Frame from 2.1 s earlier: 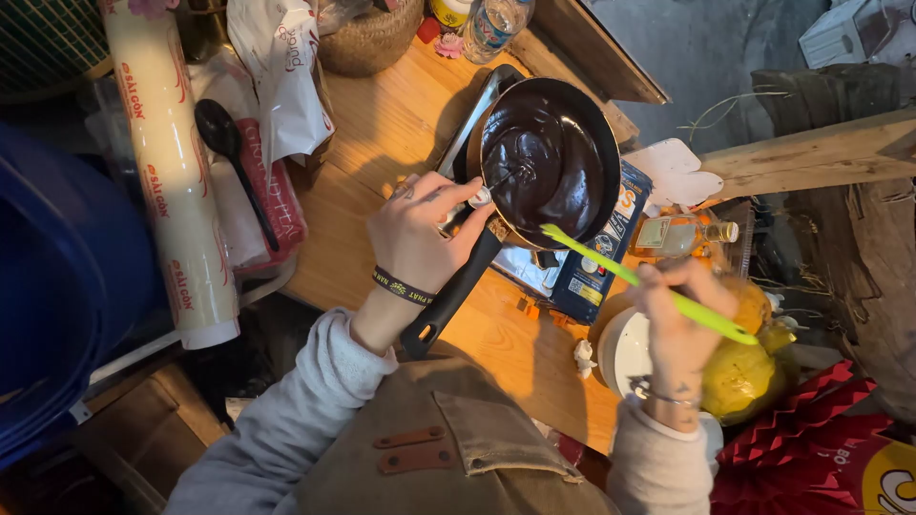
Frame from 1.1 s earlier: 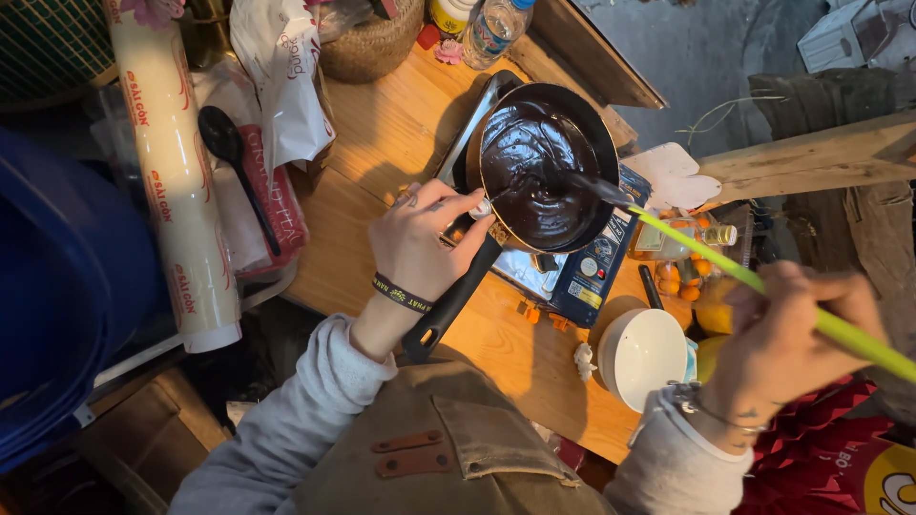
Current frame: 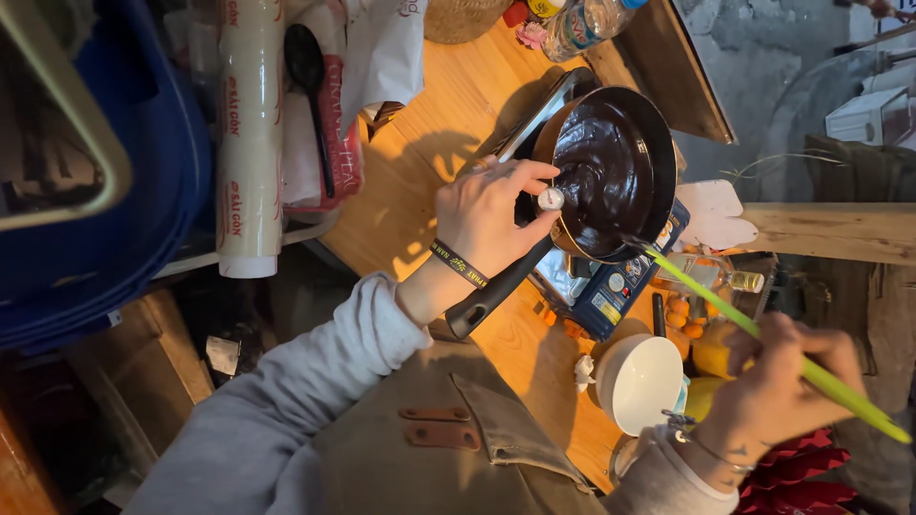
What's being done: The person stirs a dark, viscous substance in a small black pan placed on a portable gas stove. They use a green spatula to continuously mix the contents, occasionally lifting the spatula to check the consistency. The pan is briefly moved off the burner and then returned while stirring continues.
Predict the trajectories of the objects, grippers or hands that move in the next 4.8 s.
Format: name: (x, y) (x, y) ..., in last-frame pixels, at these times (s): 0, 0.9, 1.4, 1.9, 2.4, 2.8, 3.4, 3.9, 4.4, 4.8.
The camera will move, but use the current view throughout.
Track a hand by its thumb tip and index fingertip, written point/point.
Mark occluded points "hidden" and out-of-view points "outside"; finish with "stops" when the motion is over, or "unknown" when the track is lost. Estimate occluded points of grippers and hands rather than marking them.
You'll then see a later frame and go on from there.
green spatula: (730, 312) (673, 232) (691, 299) (718, 308) (797, 302) (678, 267) (714, 285) (660, 267) (784, 320) (686, 277)
metal probe thermometer: (554, 197) (553, 196) (554, 193) (553, 196) (552, 197) (552, 208) (553, 197) (573, 190) (566, 196) (561, 192)
left hand: (554, 203)/(553, 171) (553, 204)/(550, 173) (553, 202)/(548, 184) (551, 205)/(545, 187) (552, 205)/(546, 189) (560, 225)/(561, 200) (565, 224)/(566, 195) (582, 209)/(593, 183) (586, 210)/(586, 189) (574, 211)/(581, 182)
right hand: (773, 320)/(774, 362) (695, 231)/(694, 253) (719, 302)/(717, 331) (787, 322)/(762, 342) (884, 361)/(858, 393) (697, 275)/(695, 279) (726, 283)/(713, 316) (671, 275)/(659, 303) (817, 322)/(799, 348) (689, 281)/(677, 308)

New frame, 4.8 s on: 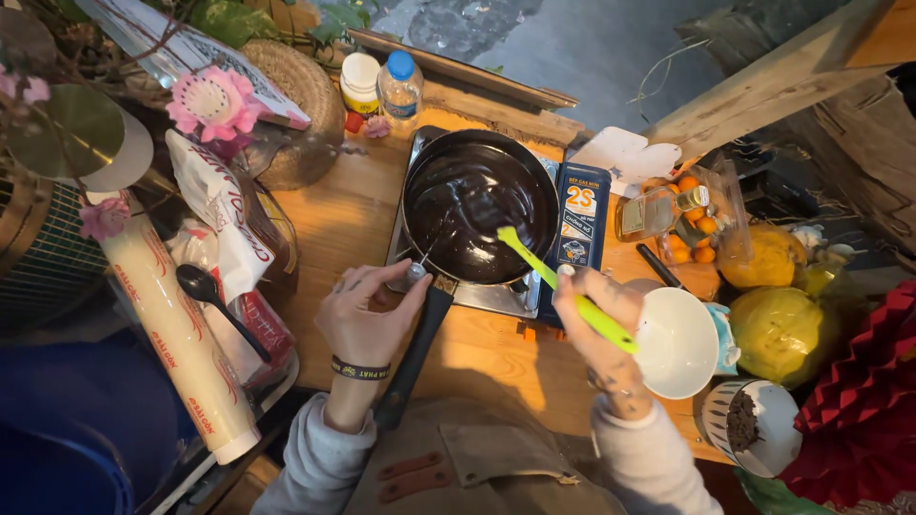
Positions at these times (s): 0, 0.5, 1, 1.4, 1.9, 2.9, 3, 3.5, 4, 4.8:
green spatula: (551, 278) (552, 219) (683, 268) (649, 290) (647, 304) (621, 295) (615, 301) (576, 255) (555, 273) (557, 272)
left hand: (424, 281)/(408, 262) (424, 290)/(407, 265) (425, 371)/(427, 367) (568, 333)/(586, 346) (575, 337)/(570, 341) (416, 287)/(385, 266) (453, 293)/(408, 266) (436, 283)/(419, 268) (435, 281)/(417, 272) (429, 288)/(413, 276)
right hand: (556, 279)/(559, 309) (569, 219)/(567, 246) (728, 255)/(737, 298) (690, 280)/(678, 314) (692, 302)/(680, 330) (639, 284)/(639, 318) (628, 294)/(631, 325) (587, 265)/(591, 264) (569, 291)/(572, 290) (570, 283)/(577, 284)

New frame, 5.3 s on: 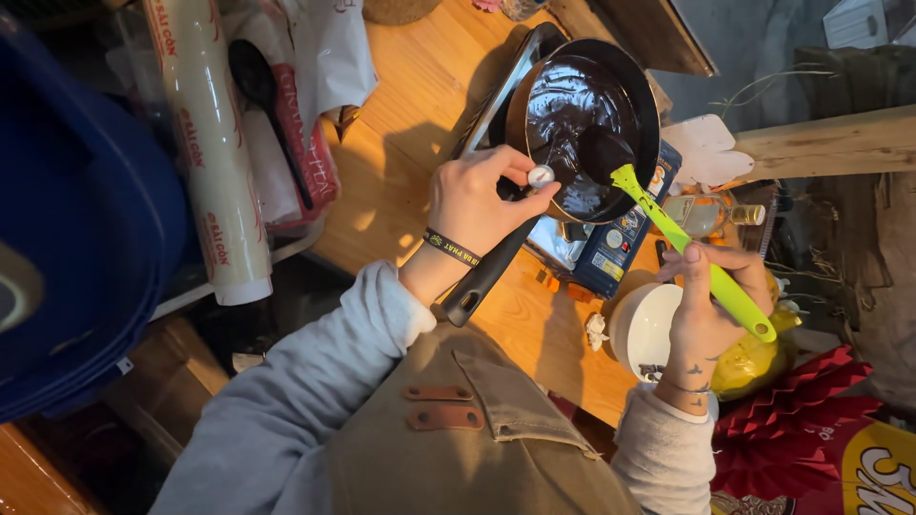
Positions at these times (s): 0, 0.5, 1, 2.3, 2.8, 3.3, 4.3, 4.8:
green spatula: (670, 229) (665, 232) (667, 233) (693, 196) (673, 164) (675, 243) (812, 237) (738, 144)
metal probe thermometer: (542, 173) (534, 174) (532, 175) (531, 174) (532, 175) (531, 167) (563, 170) (568, 151)
left hand: (553, 181)/(527, 175) (552, 181)/(512, 183) (554, 186)/(513, 180) (545, 181)/(514, 180) (547, 182)/(513, 182) (545, 176)/(511, 176) (555, 192)/(521, 171) (568, 178)/(533, 150)
right hand: (694, 245)/(700, 258) (690, 247)/(699, 260) (697, 248)/(703, 261) (737, 209)/(740, 225) (702, 161)/(708, 186) (703, 244)/(704, 259) (819, 217)/(820, 260) (763, 133)/(762, 155)

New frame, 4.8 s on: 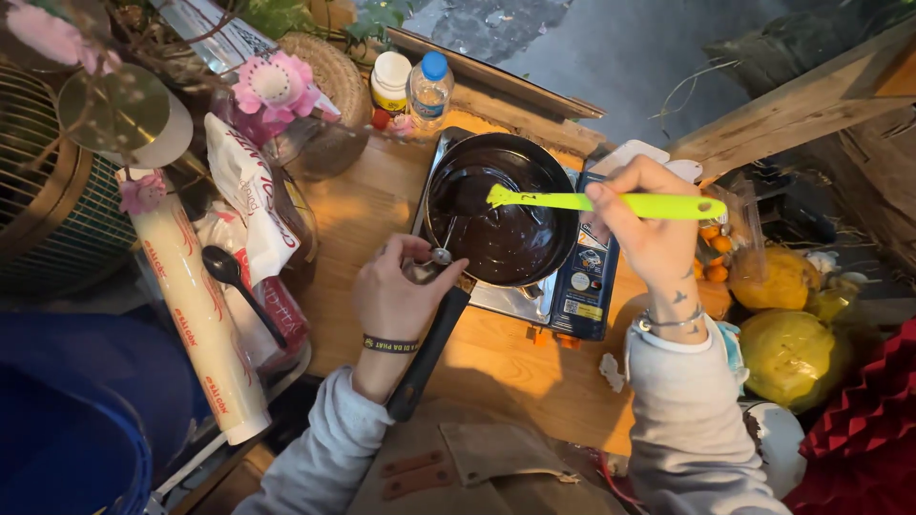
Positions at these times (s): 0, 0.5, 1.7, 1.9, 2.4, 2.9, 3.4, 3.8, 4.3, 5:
green spatula: (575, 202) (590, 158) (552, 149) (601, 169) (579, 222) (649, 211) (655, 196) (633, 189) (595, 214) (624, 174)
left hand: (464, 265)/(424, 254) (453, 263)/(435, 262) (451, 268)/(434, 269) (446, 270)/(429, 257) (445, 248)/(425, 251) (444, 252)/(427, 255) (452, 262)/(434, 259) (459, 266)/(439, 266) (454, 269)/(437, 256) (454, 263)/(434, 263)
right hand: (591, 187)/(601, 204) (596, 153)/(615, 159) (557, 133)/(569, 144) (616, 158)/(622, 166) (592, 213)/(607, 225) (666, 207)/(675, 216) (672, 197)/(682, 191) (644, 195)/(647, 187) (605, 219)/(610, 205) (640, 177)/(641, 167)

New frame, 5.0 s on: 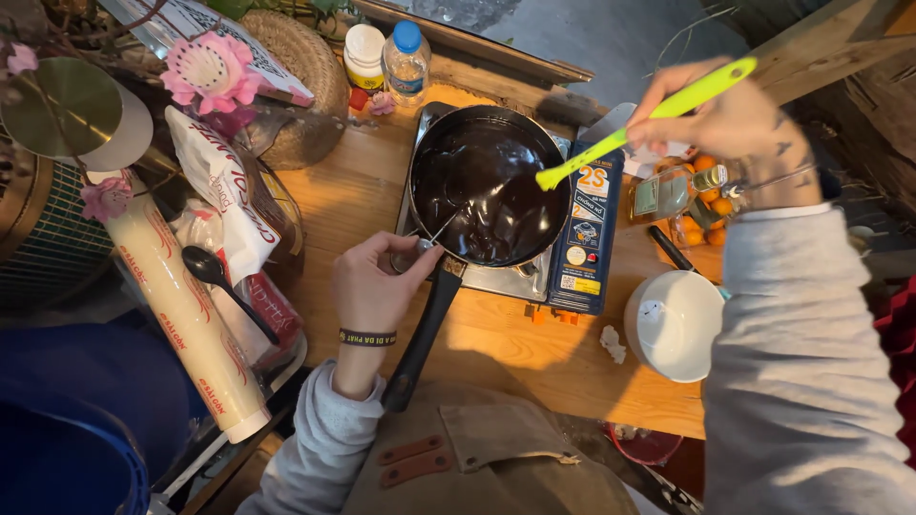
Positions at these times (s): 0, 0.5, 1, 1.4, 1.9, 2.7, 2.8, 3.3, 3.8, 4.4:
green spatula: (613, 142) (578, 171) (619, 151) (638, 123) (544, 140) (542, 271) (520, 261) (591, 265) (570, 198) (597, 188)
right hand: (630, 143)/(630, 132) (596, 166)/(596, 159) (635, 153)/(641, 137) (642, 116)/(655, 114) (548, 124)/(582, 143) (552, 265)/(571, 297) (538, 260)/(556, 293) (612, 248)/(611, 289) (596, 187)/(580, 220) (620, 159)/(621, 211)

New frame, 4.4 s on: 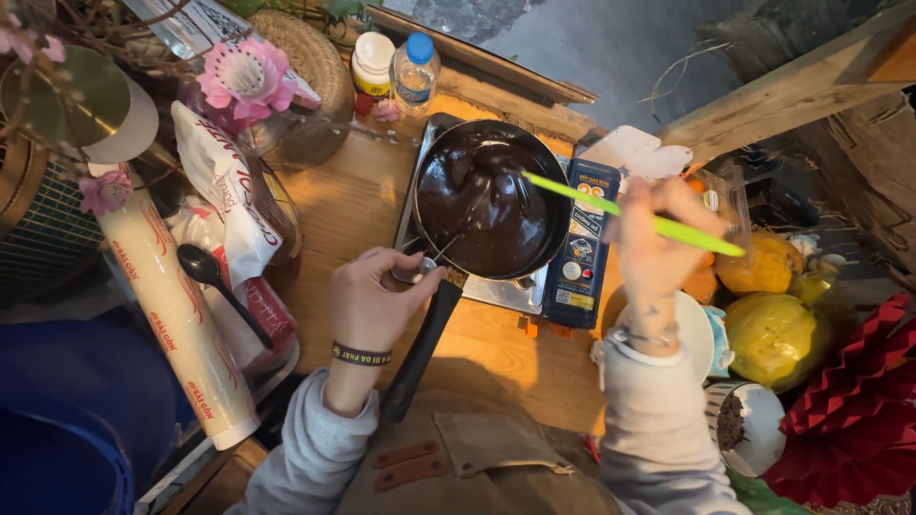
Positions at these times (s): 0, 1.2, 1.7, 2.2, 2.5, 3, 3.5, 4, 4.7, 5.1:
green spatula: (604, 206) (601, 272) (532, 244) (608, 283) (647, 271) (606, 259) (551, 264) (552, 253) (571, 263) (573, 290)
right hand: (628, 180)/(627, 230) (612, 255)/(645, 293) (547, 250)/(562, 287) (619, 271)/(646, 315) (680, 251)/(696, 301) (625, 276)/(628, 289) (562, 279)/(573, 294) (595, 260)/(598, 278) (583, 271)/(593, 294) (599, 280)/(597, 320)

